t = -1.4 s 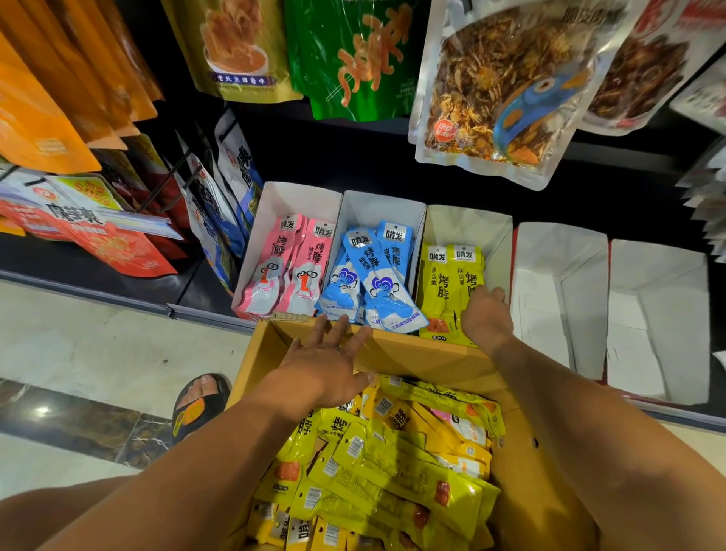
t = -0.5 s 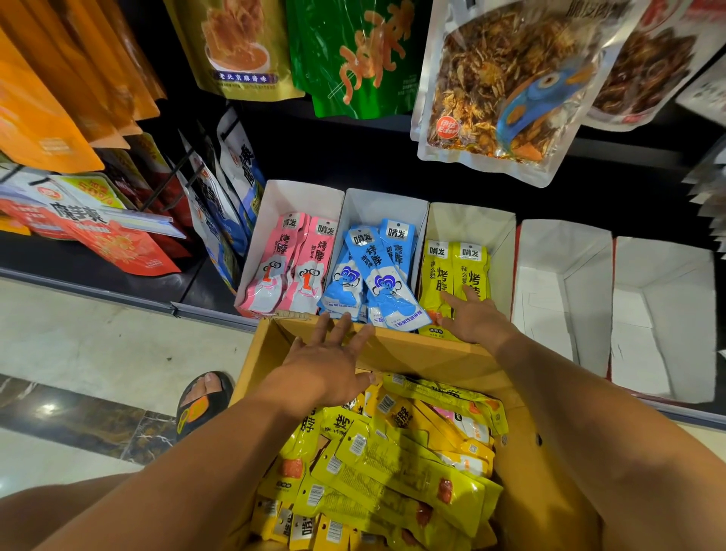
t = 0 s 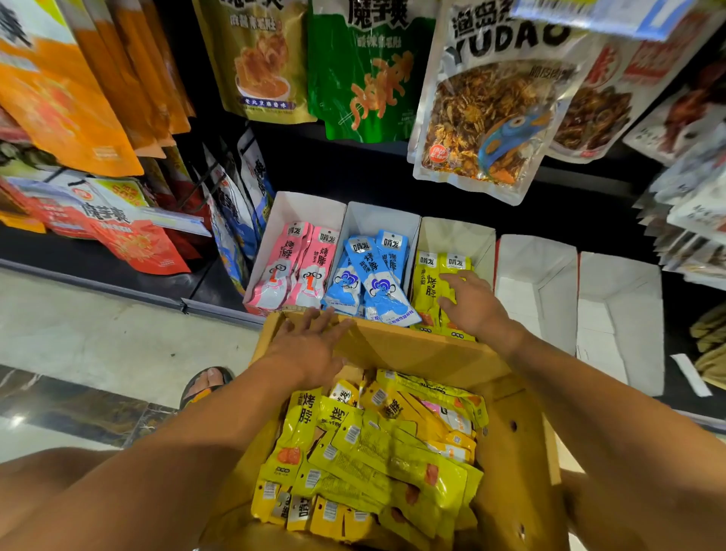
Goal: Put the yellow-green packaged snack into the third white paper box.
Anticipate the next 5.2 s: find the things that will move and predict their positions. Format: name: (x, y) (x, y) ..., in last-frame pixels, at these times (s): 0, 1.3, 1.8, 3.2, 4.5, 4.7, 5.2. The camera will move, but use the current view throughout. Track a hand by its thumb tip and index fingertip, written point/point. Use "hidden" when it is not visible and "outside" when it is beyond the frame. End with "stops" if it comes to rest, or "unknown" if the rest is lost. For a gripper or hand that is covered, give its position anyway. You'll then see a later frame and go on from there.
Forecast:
yellow-green snack packet: (431, 390) (431, 390) (387, 389) (292, 358) (298, 340) (304, 335) (342, 295)
yellow-green snack packet: (406, 457) (406, 457) (406, 457) (372, 446) (367, 399) (388, 368) (422, 297)
left hand: (346, 356)/(351, 314) (288, 389)/(293, 345) (304, 385)/(302, 354) (284, 347)/(289, 344) (294, 344)/(292, 348) (303, 329)/(304, 329) (357, 257)/(354, 244)
right hand: (441, 298)/(443, 275) (405, 451)/(408, 445) (393, 405)/(397, 409) (376, 409)/(376, 408) (403, 404)/(398, 408) (422, 380)/(414, 376) (431, 313)/(441, 308)

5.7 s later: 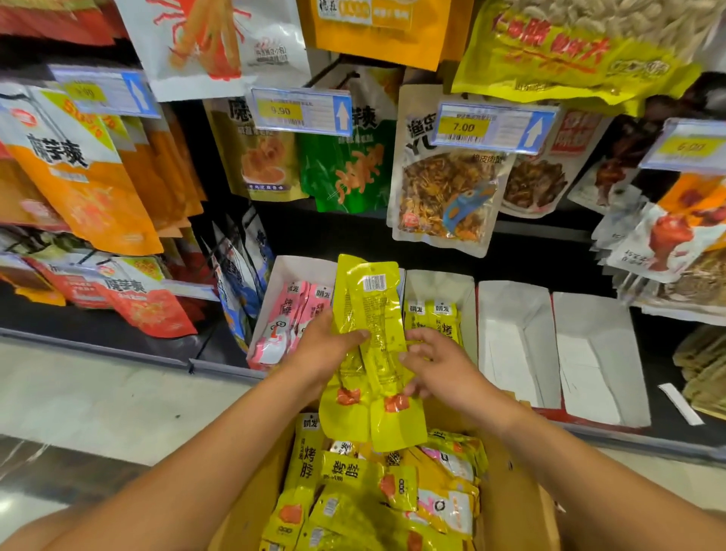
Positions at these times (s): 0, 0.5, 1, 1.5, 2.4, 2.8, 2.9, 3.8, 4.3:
yellow-green snack packet: (346, 352) (350, 347) (352, 348) (336, 348) (342, 363) (357, 358) (359, 360) (351, 330) (341, 325)
yellow-green snack packet: (387, 354) (425, 344) (430, 342) (425, 345) (421, 344) (407, 349) (401, 351) (453, 323) (434, 328)
left hand: (375, 330)/(364, 313) (360, 325)/(357, 312) (361, 325)/(360, 313) (342, 310)/(354, 311) (346, 323)/(349, 320) (378, 322)/(363, 309) (389, 335)/(373, 317) (359, 310)/(353, 291) (348, 312)/(344, 294)
right hand: (398, 354)/(402, 338) (409, 315)/(402, 343) (410, 338)/(412, 327) (417, 333)/(416, 321) (415, 340)/(415, 323) (407, 346)/(408, 328) (400, 349)/(407, 329) (452, 326)/(458, 329) (432, 339)/(441, 338)

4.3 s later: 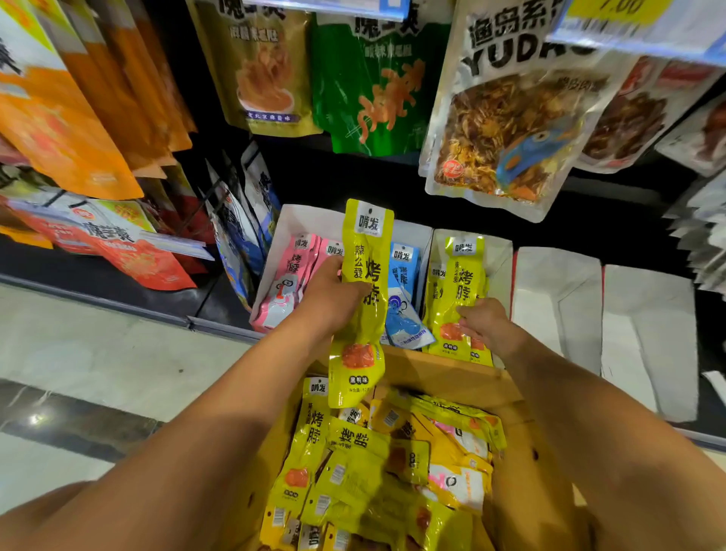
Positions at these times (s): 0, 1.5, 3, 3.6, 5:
yellow-green snack packet: (362, 304) (396, 306) (470, 310) (472, 293) (472, 293)
yellow-green snack packet: (461, 298) (441, 295) stops
yellow-green snack packet: (391, 500) (391, 500) (391, 500) (391, 500) (383, 476)
left hand: (369, 286)/(365, 263) (386, 295)/(392, 278) (401, 382)/(392, 332) (323, 408)/(326, 358) (290, 454)/(282, 397)
right hand: (458, 311)/(467, 309) (369, 343)/(402, 285) (458, 322)/(479, 300) (424, 377)/(418, 353) (403, 484)/(394, 467)

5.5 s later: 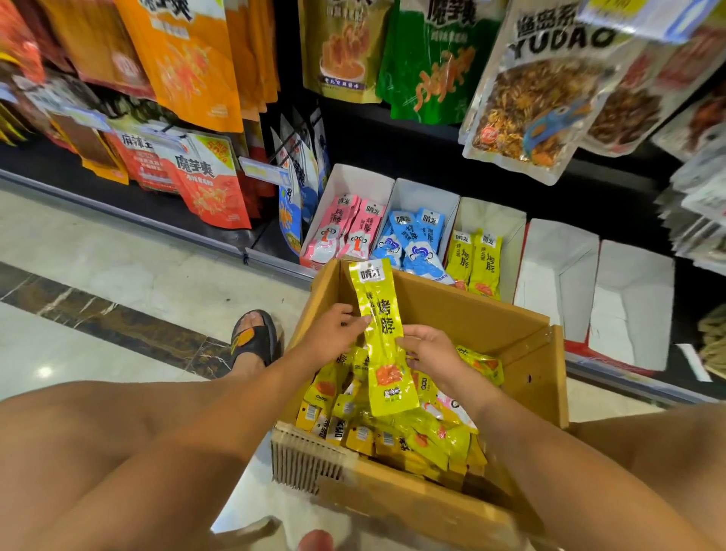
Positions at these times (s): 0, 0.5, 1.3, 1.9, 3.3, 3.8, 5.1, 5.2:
yellow-green snack packet: (383, 336) (332, 306) (321, 302) (331, 280) (436, 218) (435, 219) (420, 213) (421, 213)
yellow-green snack packet: (408, 429) (408, 429) (404, 415) (419, 324) (467, 224) (465, 225) (463, 254) (465, 251)
left hand: (370, 318)/(360, 311) (334, 307)/(340, 296) (322, 304)/(325, 294) (336, 274)/(338, 265) (451, 220)/(450, 216) (443, 224)/(447, 221) (419, 217)/(422, 214) (419, 217)/(423, 214)
right hand: (395, 341)/(393, 334) (393, 377)/(390, 371) (409, 421)/(404, 421) (422, 327)/(418, 326) (463, 229)/(463, 241) (465, 249)/(469, 245) (460, 276)/(476, 264) (467, 268)/(476, 255)

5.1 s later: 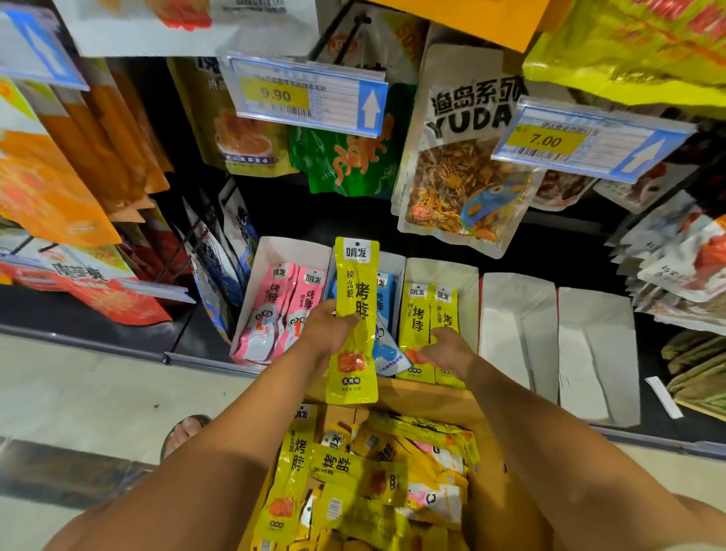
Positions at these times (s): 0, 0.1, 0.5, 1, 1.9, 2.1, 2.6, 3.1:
yellow-green snack packet: (354, 320) (355, 321) (367, 324) (416, 320) (444, 332) (445, 331) (443, 348) (443, 348)
left hand: (356, 314)/(360, 306) (356, 315)/(361, 307) (371, 313)/(368, 305) (372, 335)/(365, 308) (370, 392)/(358, 355) (370, 393)/(358, 355) (339, 398)/(338, 358) (302, 414)/(312, 357)
right hand: (417, 357)/(432, 333) (422, 348)/(431, 325) (362, 348)/(381, 302) (391, 340)/(419, 300) (422, 347)/(446, 322) (426, 347)/(447, 323) (404, 364)/(412, 324) (389, 471)/(385, 449)

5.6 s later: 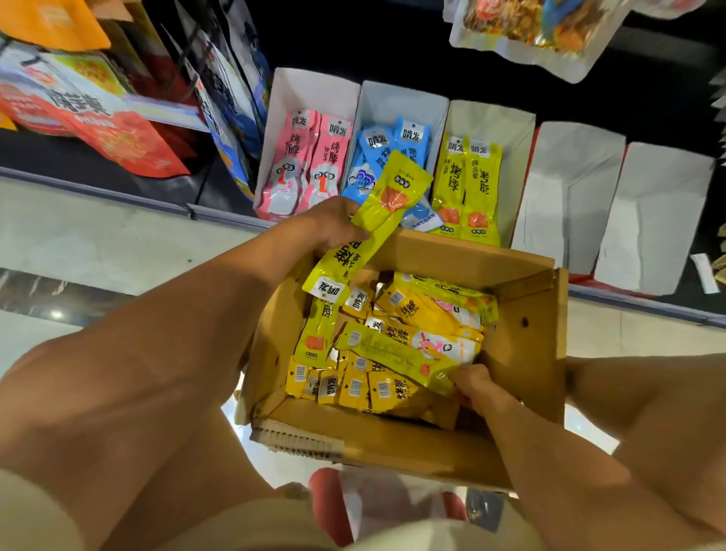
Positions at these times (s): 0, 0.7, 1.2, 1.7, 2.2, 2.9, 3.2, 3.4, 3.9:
yellow-green snack packet: (368, 227) (381, 195) (450, 157) (448, 141) (400, 196) (404, 162) (399, 155) (399, 178) (392, 165)
yellow-green snack packet: (403, 357) (418, 269) (467, 192) (478, 172) (502, 157) (448, 188) (440, 191) (459, 184) (475, 181)
left hand: (370, 233)/(366, 231) (390, 196)/(395, 192) (490, 146)/(451, 158) (463, 163)/(463, 154) (423, 155)/(401, 156) (435, 176)/(434, 176) (429, 177)/(425, 166) (414, 165)/(412, 158) (392, 158)/(397, 148)
right hand: (448, 379)/(451, 376) (447, 219)/(453, 233) (582, 85)/(571, 89) (504, 124)/(490, 133) (504, 153)/(501, 153) (491, 191)/(459, 181) (454, 188)/(456, 203) (473, 184)/(474, 194) (483, 181)/(486, 180)

